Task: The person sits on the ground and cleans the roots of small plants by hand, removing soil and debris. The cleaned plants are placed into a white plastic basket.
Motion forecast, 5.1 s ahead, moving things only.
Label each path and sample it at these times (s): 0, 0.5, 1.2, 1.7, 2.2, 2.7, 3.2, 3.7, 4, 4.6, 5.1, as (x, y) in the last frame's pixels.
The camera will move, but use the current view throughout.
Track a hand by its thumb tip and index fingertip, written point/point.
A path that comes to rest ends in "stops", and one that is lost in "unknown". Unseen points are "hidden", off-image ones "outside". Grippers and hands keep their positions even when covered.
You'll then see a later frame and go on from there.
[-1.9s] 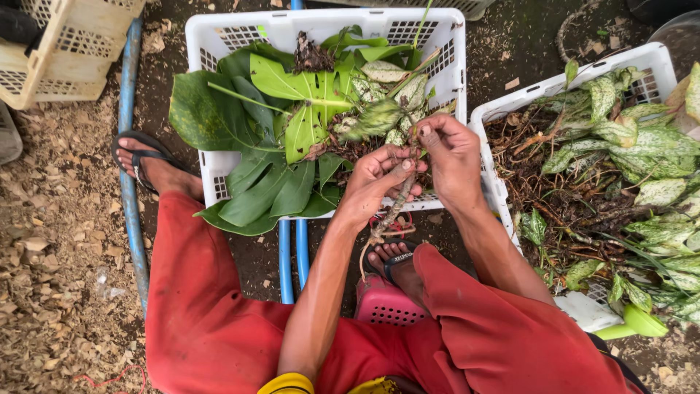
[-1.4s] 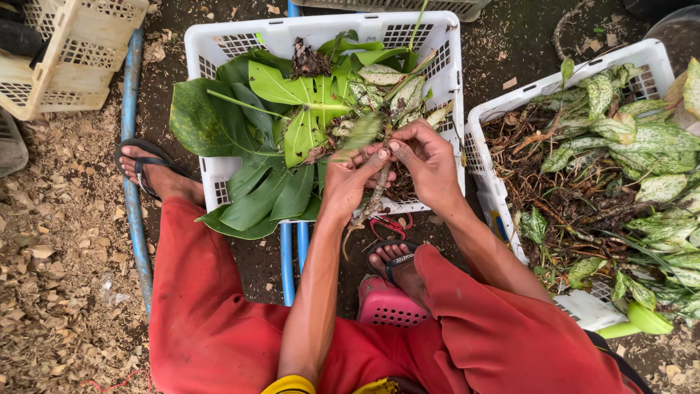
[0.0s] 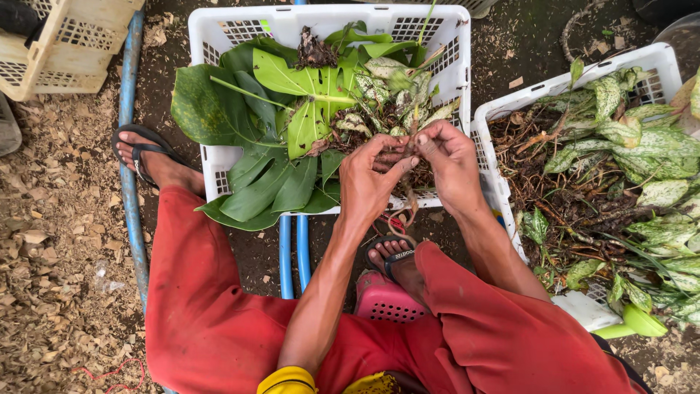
variegated plant with long brown stem: (411, 142) (417, 141) (418, 141) (417, 140) (399, 132) (395, 132) (407, 143) (398, 145) (392, 141) (389, 140) (394, 145)
left hand: (416, 161)/(405, 141) (414, 163)/(403, 155) (418, 165)/(403, 158) (419, 164)/(403, 155) (393, 144)/(393, 145) (396, 146)/(393, 145) (401, 151)/(395, 150) (394, 155)/(387, 158) (399, 150)/(394, 139) (395, 146)/(403, 137) (402, 148)/(410, 138)
right hand: (418, 139)/(418, 144) (426, 134)/(426, 136) (427, 131)/(423, 134) (430, 135)/(426, 139) (402, 166)/(408, 158) (401, 168)/(409, 161) (410, 164)/(424, 168) (404, 162)/(422, 164) (406, 165)/(416, 159) (410, 161)/(416, 153) (424, 150)/(419, 150)

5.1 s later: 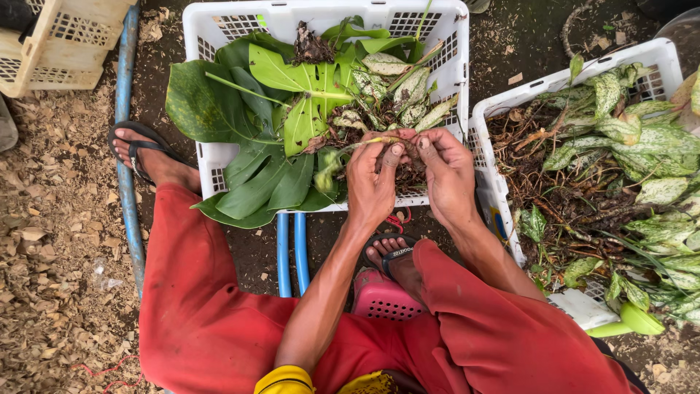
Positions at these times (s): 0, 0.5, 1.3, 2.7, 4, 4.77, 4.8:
variegated plant with long brown stem: (392, 140) (376, 130) (380, 131) (400, 130) (407, 126) (393, 125) (394, 126)
left hand: (399, 144)/(408, 134) (376, 132)/(378, 113) (376, 129)/(389, 120) (401, 143)/(404, 132) (401, 143)/(402, 132) (402, 143)/(408, 125) (401, 142)/(408, 124)
right hand: (422, 145)/(417, 146) (403, 164)/(405, 153) (398, 167)/(405, 159) (399, 164)/(409, 167) (404, 162)/(397, 163) (412, 164)/(402, 160) (412, 164)/(402, 161)

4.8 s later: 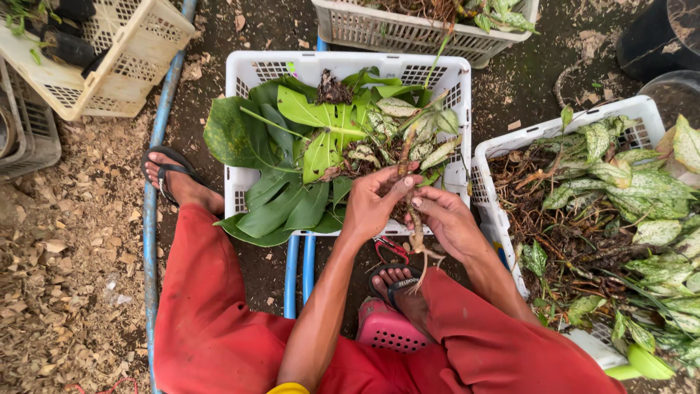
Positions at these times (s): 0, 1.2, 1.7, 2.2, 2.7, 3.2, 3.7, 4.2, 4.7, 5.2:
variegated plant with long brown stem: (404, 166) (400, 171) (407, 169) (411, 174) (407, 172) (413, 177) (381, 177) (396, 166) (408, 170) (412, 172)
left hand: (410, 179)/(416, 165) (398, 168)/(413, 168) (410, 179)/(418, 165) (408, 177)/(415, 174) (401, 174)/(410, 175) (414, 184)/(412, 173) (375, 162)/(375, 147) (402, 183)/(404, 160) (401, 182)/(404, 182) (407, 182)/(407, 179)
right hand: (418, 200)/(410, 198) (409, 207)/(421, 199) (417, 199)/(416, 189) (418, 195)/(417, 193) (409, 199)/(410, 196) (412, 195)/(412, 194) (401, 208)/(396, 204) (415, 203)/(416, 199) stops

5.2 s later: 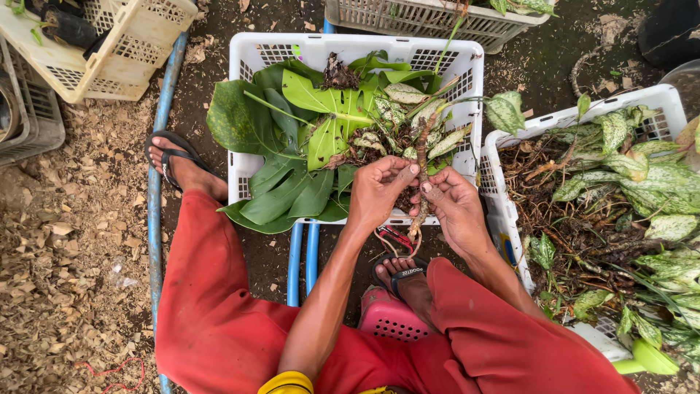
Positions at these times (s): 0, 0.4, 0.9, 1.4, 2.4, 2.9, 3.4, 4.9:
variegated plant with long brown stem: (422, 159) (424, 159) (418, 165) (422, 157) (418, 158) (411, 162) (405, 164) (399, 161)
left hand: (416, 169)/(417, 166) (418, 174)/(415, 169) (410, 170)/(408, 173) (423, 169)/(413, 154) (422, 175)/(404, 163) (406, 166)/(403, 166) (400, 162)/(401, 160) (398, 158)/(400, 146)
right hand: (428, 188)/(429, 187) (432, 185)/(432, 183) (421, 192)/(427, 188) (425, 188)/(432, 179) (416, 195)/(426, 185) (414, 194)/(422, 188) (414, 194)/(421, 172) (408, 202)/(420, 190)

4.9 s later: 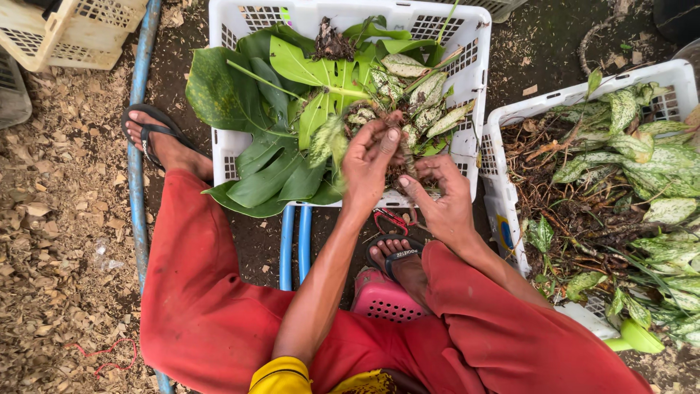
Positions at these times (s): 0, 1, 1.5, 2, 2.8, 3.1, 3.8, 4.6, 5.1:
variegated plant with long brown stem: (396, 137) (411, 132) (417, 138) hidden hidden hidden hidden hidden hidden
small variegated plant with tan root: hidden hidden hidden hidden (611, 138) (523, 138) (457, 148) (455, 149) (450, 156)
left hand: (394, 133)/(397, 120) (409, 147)/(406, 148) (393, 141)/(396, 138) (381, 129)/(386, 117) (405, 141)/(409, 131) (434, 153)/(430, 130) (445, 172)/(437, 160) (429, 170)/(422, 157) (429, 166)/(425, 149)
right hand: (405, 181)/(417, 168) (421, 170)/(418, 166) (432, 162)/(426, 160) outside (613, 127)/(606, 132) (536, 123)/(527, 128) (462, 138)/(464, 136) (462, 147)/(462, 141) (455, 151)/(454, 148)

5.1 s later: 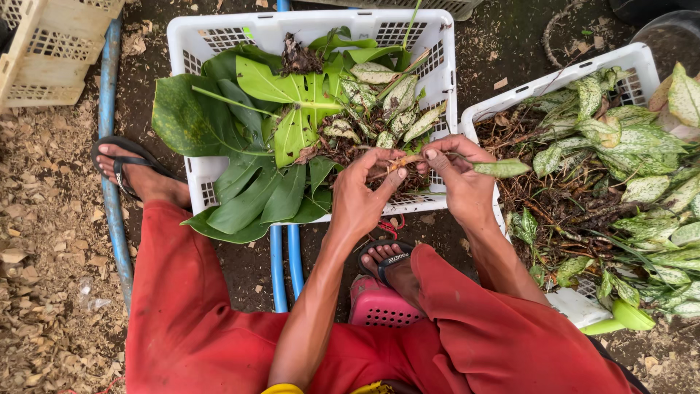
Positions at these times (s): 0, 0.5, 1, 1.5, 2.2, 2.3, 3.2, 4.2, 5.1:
small variegated plant with tan root: (424, 159) (419, 157) (420, 161) (420, 163) (402, 162) (401, 157) (395, 159) (402, 169) (399, 165)
left hand: (404, 171)/(399, 154) (404, 172)/(402, 157) (406, 173)/(406, 159) (409, 174)/(400, 165) (402, 163)/(398, 159) (400, 164)/(398, 156) (389, 158)/(392, 150) (395, 163)/(397, 155) (387, 155)/(397, 154)
right hand: (429, 153)/(428, 150) (430, 164)/(429, 156) (432, 166)/(428, 157) (432, 166)/(430, 157) (410, 174)/(409, 157) (407, 176)/(410, 157) (403, 182)/(417, 181) (407, 185)/(406, 183) (413, 182)/(417, 180)

